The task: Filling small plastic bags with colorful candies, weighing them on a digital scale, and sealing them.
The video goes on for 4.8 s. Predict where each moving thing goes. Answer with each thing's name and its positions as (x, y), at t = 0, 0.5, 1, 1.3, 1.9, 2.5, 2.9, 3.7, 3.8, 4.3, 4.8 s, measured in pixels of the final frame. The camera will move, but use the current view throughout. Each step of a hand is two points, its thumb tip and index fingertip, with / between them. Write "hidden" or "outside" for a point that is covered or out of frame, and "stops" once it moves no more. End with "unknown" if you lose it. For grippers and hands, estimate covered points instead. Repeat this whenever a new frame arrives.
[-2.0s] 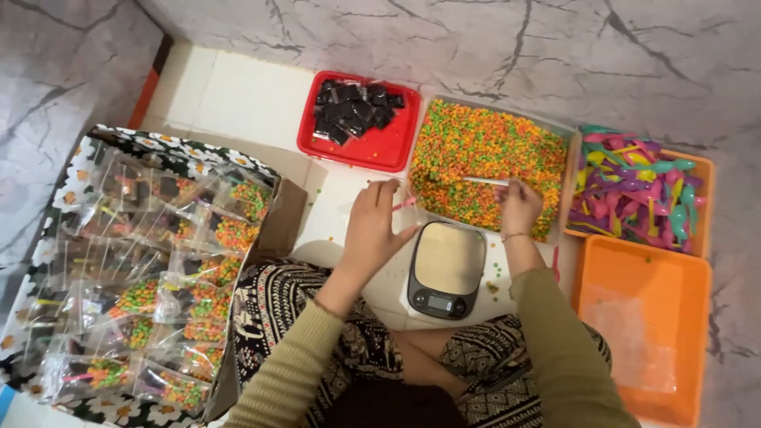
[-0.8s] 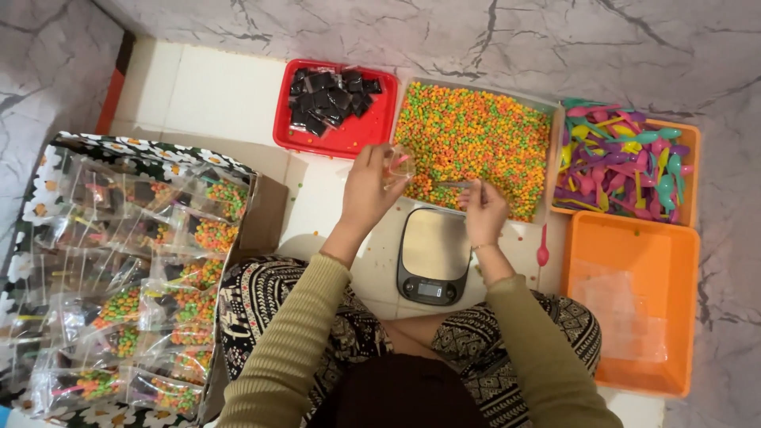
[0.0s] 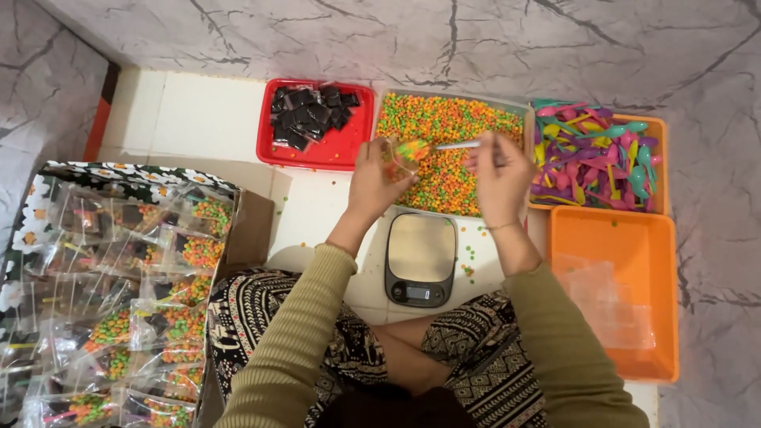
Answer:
metal spoon: (449, 146) (447, 186) (446, 185) (464, 159) (463, 184) (460, 196) (453, 204) stops
small clear candy bag: (400, 160) (377, 164) (378, 175) (393, 172) (382, 180) (364, 242) (396, 297) (414, 289) stops
left hand: (415, 185)/(388, 143) (399, 177)/(373, 152) (393, 192)/(366, 150) (407, 196)/(380, 152) (398, 189)/(378, 169) (399, 259)/(352, 217) (431, 307)/(390, 257) (359, 335)/(325, 300) (353, 330)/(329, 298) (349, 315)/(337, 291) (353, 312)/(345, 289)
right hand: (485, 136)/(474, 140) (464, 178)/(458, 179) (482, 184)/(475, 184) (514, 157)/(504, 161) (508, 197)/(501, 191) (478, 213)/(490, 204) (411, 326)/(417, 286) (469, 263)/(472, 256) (463, 261)/(464, 254) (472, 269)/(479, 249) (478, 265)/(478, 249)

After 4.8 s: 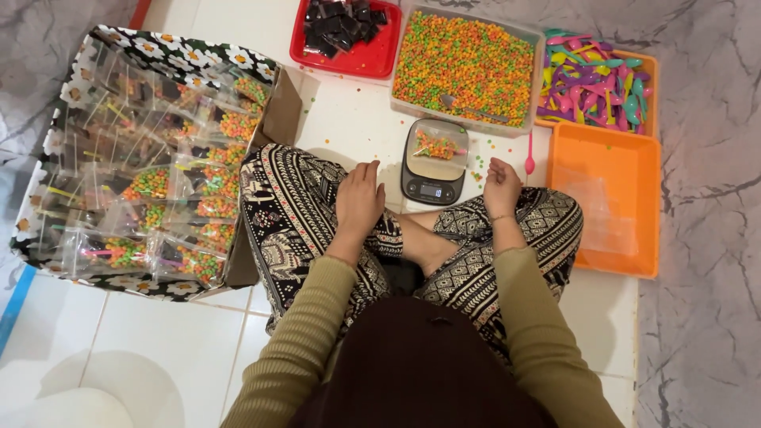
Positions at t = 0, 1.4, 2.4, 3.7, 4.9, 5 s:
small clear candy bag: (438, 146) (438, 146) (427, 129) (351, 134) (439, 193) (456, 197)
small black sachet: hidden hidden hidden (362, 46) (453, 201) (459, 210)
left hand: (381, 186)/(376, 162) (384, 185)/(380, 167) (439, 163)/(426, 108) (374, 145)/(336, 111) (462, 212)/(442, 166) (450, 192)/(454, 160)
right hand: (491, 174)/(493, 159) (488, 172)/(486, 159) (435, 135)/(436, 133) (363, 48)/(366, 51) (464, 209)/(468, 192) (473, 208)/(498, 177)

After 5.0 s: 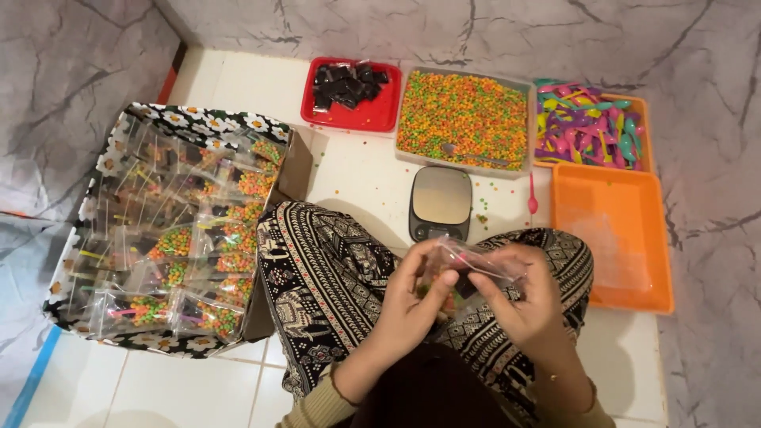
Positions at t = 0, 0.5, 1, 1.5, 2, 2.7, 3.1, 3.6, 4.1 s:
small clear candy bag: (461, 273) (460, 288) (460, 294) (459, 307) (468, 300) (183, 300) (207, 297) (217, 303) (217, 303)
small black sachet: (465, 284) (470, 290) (470, 298) (468, 306) (469, 302) (170, 297) (199, 289) stops
left hand: (454, 273)/(456, 240) (467, 282)/(473, 270) (470, 283)/(475, 276) (468, 291)/(473, 284) (460, 299)/(466, 285) (140, 304)/(156, 294) (168, 299)/(177, 284) (161, 311)/(145, 302) (213, 254)/(206, 241)
right hand: (478, 283)/(500, 253) (479, 288)/(480, 276) (480, 291)/(479, 283) (481, 294)/(479, 291) (488, 293)/(486, 283) (489, 277)/(484, 258) (490, 268)/(485, 252) (500, 264)/(495, 250) (623, 282)/(622, 274)

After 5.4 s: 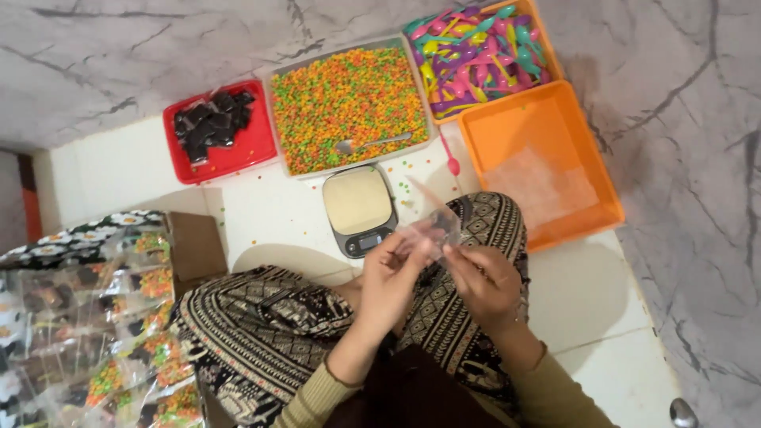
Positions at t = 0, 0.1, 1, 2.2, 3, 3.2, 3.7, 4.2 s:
small clear candy bag: (430, 224) (436, 228) (362, 246) (398, 253) (404, 207) (381, 199) (374, 191) (360, 199)
left hand: (432, 244)/(429, 220) (411, 242)/(414, 227) (404, 279)/(391, 282) (388, 252)/(377, 257) (409, 231)/(407, 182) (405, 220)/(392, 172) (394, 211)/(371, 167) (384, 212)/(353, 169)
right hand: (450, 249)/(444, 247) (439, 250)/(431, 252) (397, 290)/(388, 277) (414, 242)/(417, 238) (415, 222)/(420, 214) (468, 125)/(469, 118) (486, 81)/(494, 84) (422, 176)/(424, 173)

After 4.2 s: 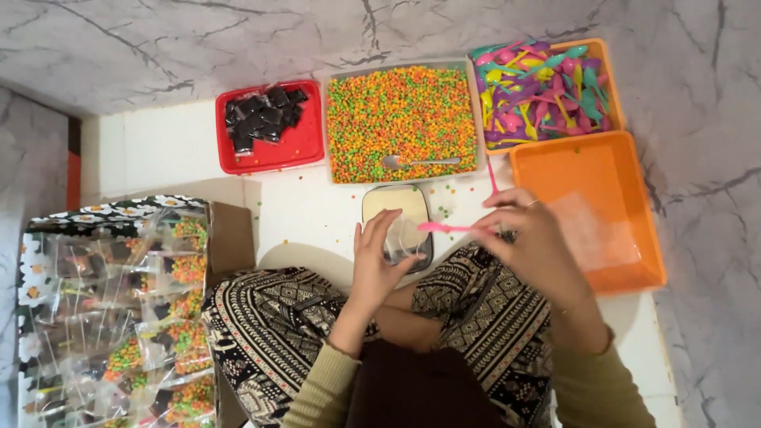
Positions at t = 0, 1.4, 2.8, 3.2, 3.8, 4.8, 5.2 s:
metal spoon: (420, 163) (414, 150) (390, 101) (394, 90) (401, 131) (424, 109) (431, 154)
small clear candy bag: (403, 240) (349, 222) (343, 142) (335, 143) (327, 150) (345, 145) (344, 149)
pink plastic spoon: (449, 228) (354, 233) (348, 150) (338, 156) (332, 161) (347, 157) (349, 160)
left hand: (425, 256)/(400, 209) (376, 234)/(341, 194) (364, 160)/(331, 129) (354, 160)/(325, 135) (353, 168)/(315, 136) (367, 161)/(336, 132) (365, 165)/(333, 134)
right hand: (475, 233)/(476, 228) (437, 148)/(440, 149) (422, 75)/(416, 83) (421, 87)/(413, 86) (430, 120)/(426, 122) (447, 107)/(440, 104) (448, 142)/(443, 149)

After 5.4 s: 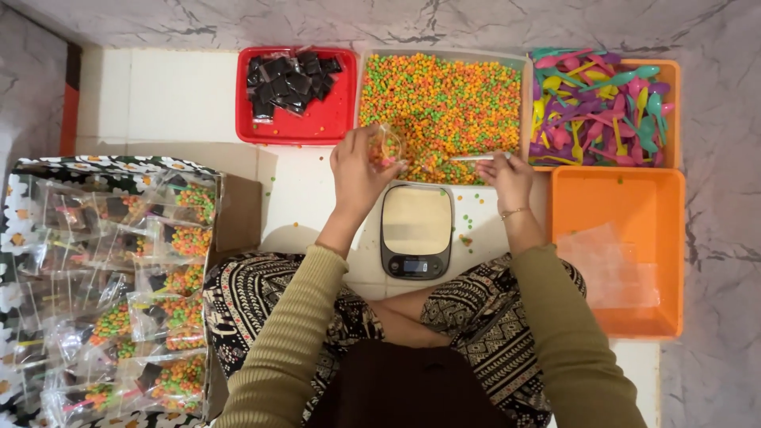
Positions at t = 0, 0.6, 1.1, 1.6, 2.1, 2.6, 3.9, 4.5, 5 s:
metal spoon: (464, 158) (435, 136) (489, 168) (470, 195) (470, 195) (470, 195) (441, 149) (421, 119) (424, 153)
small clear candy bag: (385, 147) (400, 146) (392, 173) (405, 228) (397, 245) (409, 234) (363, 155) (386, 132) (362, 143)
left hand: (403, 173)/(378, 131) (413, 171)/(392, 128) (418, 191)/(386, 152) (426, 245)/(397, 206) (390, 263)/(381, 235) (421, 247)/(402, 204) (380, 171)/(355, 135) (398, 159)/(371, 118) (380, 155)/(355, 134)
right hand: (499, 150)/(493, 154) (457, 125)/(448, 129) (513, 170)/(506, 171) (425, 227)/(420, 220) (424, 253)/(416, 244) (436, 229)/(429, 224) (470, 138)/(464, 145) (457, 93)/(446, 111) (434, 142)/(432, 159)

